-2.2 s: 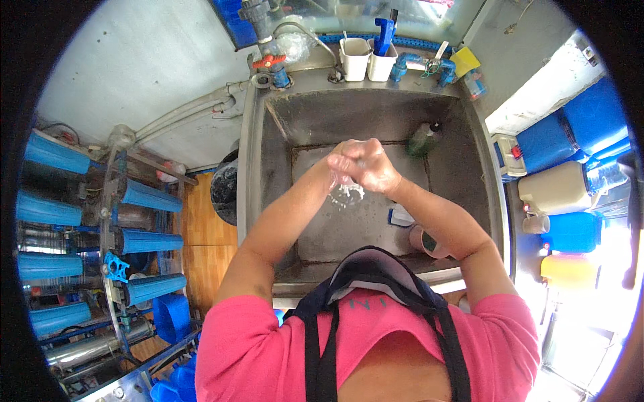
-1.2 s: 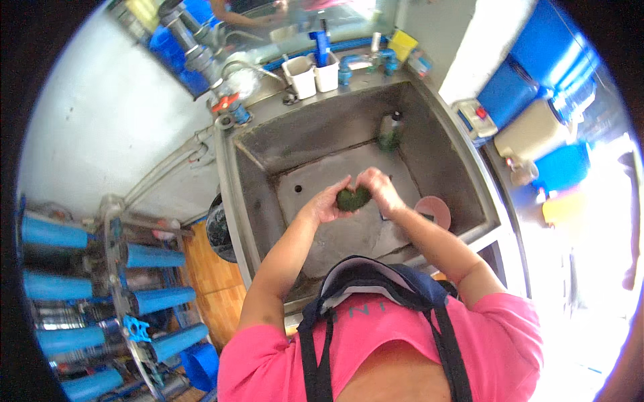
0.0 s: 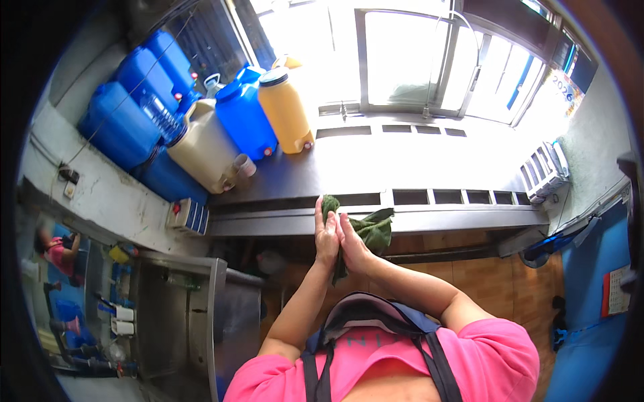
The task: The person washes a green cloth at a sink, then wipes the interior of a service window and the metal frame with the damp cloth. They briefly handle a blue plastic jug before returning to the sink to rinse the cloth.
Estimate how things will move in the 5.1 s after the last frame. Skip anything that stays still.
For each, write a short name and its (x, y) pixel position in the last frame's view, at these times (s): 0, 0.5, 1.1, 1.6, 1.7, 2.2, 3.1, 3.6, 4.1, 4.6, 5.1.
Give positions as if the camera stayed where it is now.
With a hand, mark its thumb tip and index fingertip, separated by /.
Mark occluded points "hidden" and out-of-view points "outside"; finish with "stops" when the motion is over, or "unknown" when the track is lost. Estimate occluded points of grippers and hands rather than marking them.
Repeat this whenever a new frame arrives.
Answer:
green cloth: (360, 231) (340, 195) (378, 168) (381, 165) (383, 168) (384, 180) (372, 212) (389, 191) (416, 160) (414, 166) (406, 219)
metal-framed sliding window panel: (418, 62) (418, 62) (416, 53) (437, 60) (450, 59) (481, 70) stops
left hand: (329, 215)/(321, 198) (333, 179)/(335, 178) (366, 158)/(364, 158) (367, 155)/(365, 155) (368, 158)/(365, 157) (368, 174)/(358, 170) (357, 214)/(340, 192) (370, 184)/(361, 175) (403, 156)/(396, 149) (414, 159)/(400, 145) (383, 229)/(385, 223)
right hand: (346, 213)/(327, 216) (388, 169)/(388, 171) (356, 72)/(348, 65) (384, 70)/(381, 60) (392, 73)/(391, 62) (395, 204)/(386, 200) (459, 147)/(453, 134) (440, 72)/(437, 70) (443, 69)/(430, 62) (416, 154)/(412, 183) (401, 186)/(402, 194)

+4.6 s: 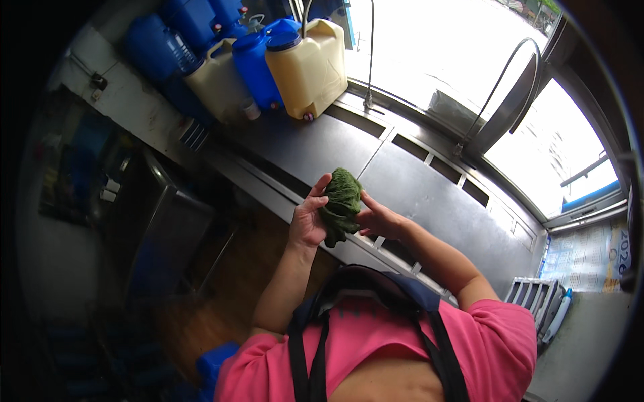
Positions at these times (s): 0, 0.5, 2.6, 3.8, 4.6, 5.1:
green cloth: (341, 204) (294, 248) (516, 125) (565, 202) (580, 215) (574, 205)
metal-framed sliding window panel: (548, 149) (548, 149) (548, 149) (548, 149) (549, 146) (535, 132)
left hand: (324, 200)/(327, 175) (266, 241)/(277, 237) (492, 116)/(485, 97) (499, 99)/(491, 93) (497, 98)/(491, 80) (477, 85)/(466, 67)
right hand: (364, 192)/(347, 216) (304, 216)/(307, 223) (512, 132)/(511, 122) (572, 195)/(572, 208) (588, 206)/(593, 217) (582, 196)/(583, 198)

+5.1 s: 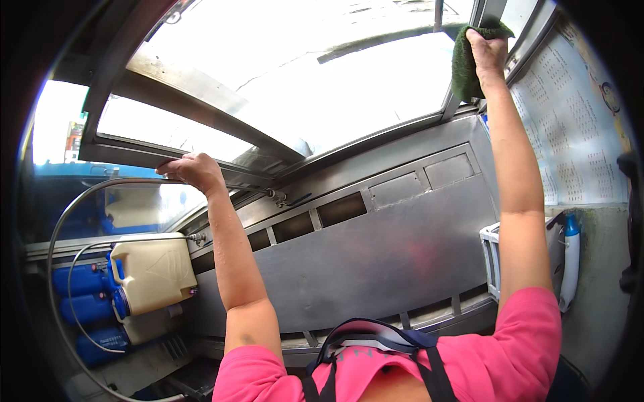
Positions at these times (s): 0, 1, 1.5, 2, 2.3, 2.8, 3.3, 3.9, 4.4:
green cloth: (475, 58) (475, 10) (450, 103) (517, 28) (485, 29) (374, 53) (326, 76) (371, 63) (404, 58)
metal-framed sliding window panel: (287, 80) (299, 77) (324, 46) (335, 50) (299, 71) (229, 108) (206, 115) (213, 108) (217, 100)
left hand: (186, 156)/(158, 169) (203, 129)/(179, 138) (196, 132)/(181, 144) (228, 225)/(224, 219) (179, 212)/(176, 205) (158, 216)/(154, 209) (152, 199)/(134, 209) (158, 197)/(151, 190) (158, 186)/(147, 182)
right hand: (472, 31)/(475, 31) (442, 13)/(453, 6) (454, 89)/(459, 91) (511, 14)/(520, 9) (484, 10)/(489, 4) (365, 21)/(374, 5) (293, 46)/(314, 37) (351, 27)/(362, 24) (390, 18)/(401, 20)

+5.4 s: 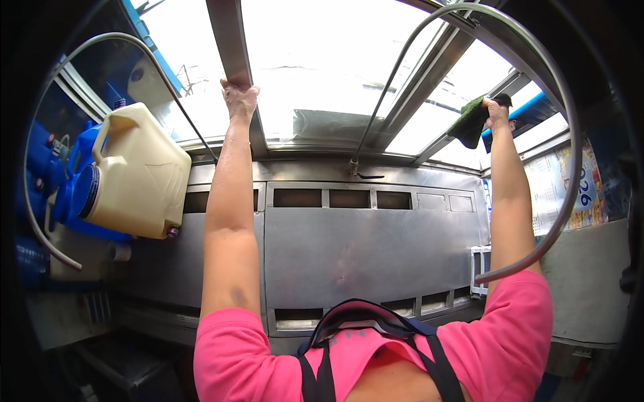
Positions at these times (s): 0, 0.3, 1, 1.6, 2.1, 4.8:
green cloth: (477, 119) (470, 126) (504, 137) (522, 149) (512, 147) (486, 69)
metal-framed sliding window panel: (367, 75) (375, 75) (448, 99) (483, 113) (515, 119) (515, 119)
left hand: (255, 87)/(234, 77) (271, 104)/(230, 89) (344, 242)/(342, 235) (406, 218)/(406, 212) (380, 237)/(378, 232) (425, 181)/(424, 165)
right hand: (482, 100)/(486, 97) (480, 105)/(484, 106) (513, 127)/(519, 134) (531, 140)/(533, 144) (506, 141)/(510, 145) (493, 86)/(499, 74)

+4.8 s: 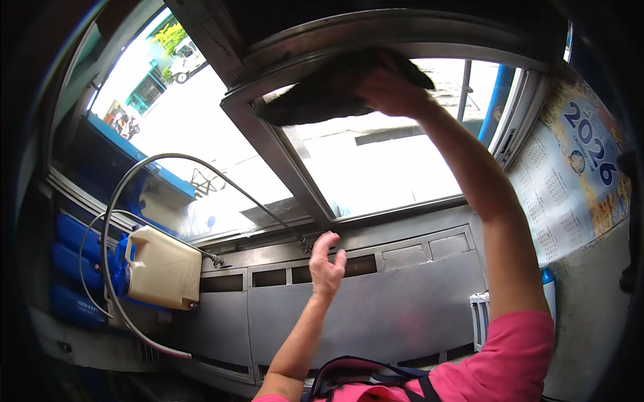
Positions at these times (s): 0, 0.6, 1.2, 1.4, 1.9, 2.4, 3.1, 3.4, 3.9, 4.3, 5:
green cloth: (337, 90) (320, 82) (364, 78) (446, 81) (458, 193) (490, 98) (418, 100) (447, 184) (442, 166) (423, 123) (312, 130)
left hand: (337, 248)/(330, 233) (281, 166)/(256, 152) (282, 160)/(262, 146) (276, 158)/(263, 147) (275, 160)/(266, 151) (272, 165)/(263, 148) (268, 172)/(263, 155) (270, 170)/(266, 153) (276, 171)/(271, 155) (280, 173)/(273, 154) (264, 164)/(269, 157)
right hand: (369, 99)/(355, 82) (294, 66)/(299, 52) (358, 82)/(364, 58) (432, 73)/(439, 60) (460, 169)/(468, 172) (492, 94)/(513, 95) (392, 94)/(430, 87) (460, 164)/(456, 172) (427, 158)/(441, 163) (389, 109)/(422, 109) (304, 146)/(301, 137)

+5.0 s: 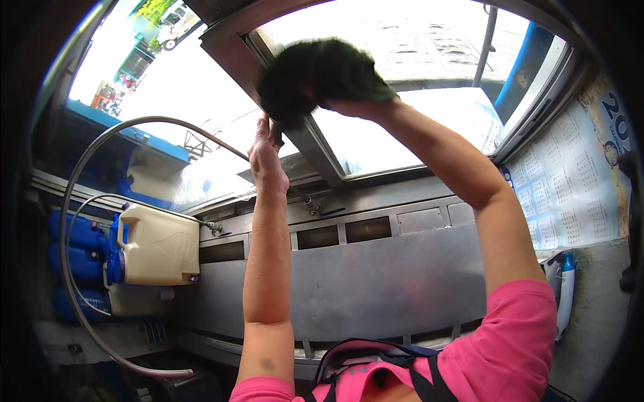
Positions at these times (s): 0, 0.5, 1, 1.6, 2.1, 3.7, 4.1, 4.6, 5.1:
green cloth: (320, 78) (386, 179) (492, 189) (330, 330) (268, 360) (207, 167) (123, 19) hidden (144, 7)
left hand: (260, 121)/(267, 113) (300, 159)/(274, 156) (348, 209)/(334, 194) (324, 333)/(323, 335) (239, 334)/(242, 338) (255, 314)/(224, 301) (257, 312)/(226, 298) stops
right hand: (310, 98)/(306, 87) (381, 182)/(377, 175) (480, 180)/(477, 180) (342, 334)/(331, 310) (270, 340)/(245, 343) (211, 180)/(195, 175) unknown

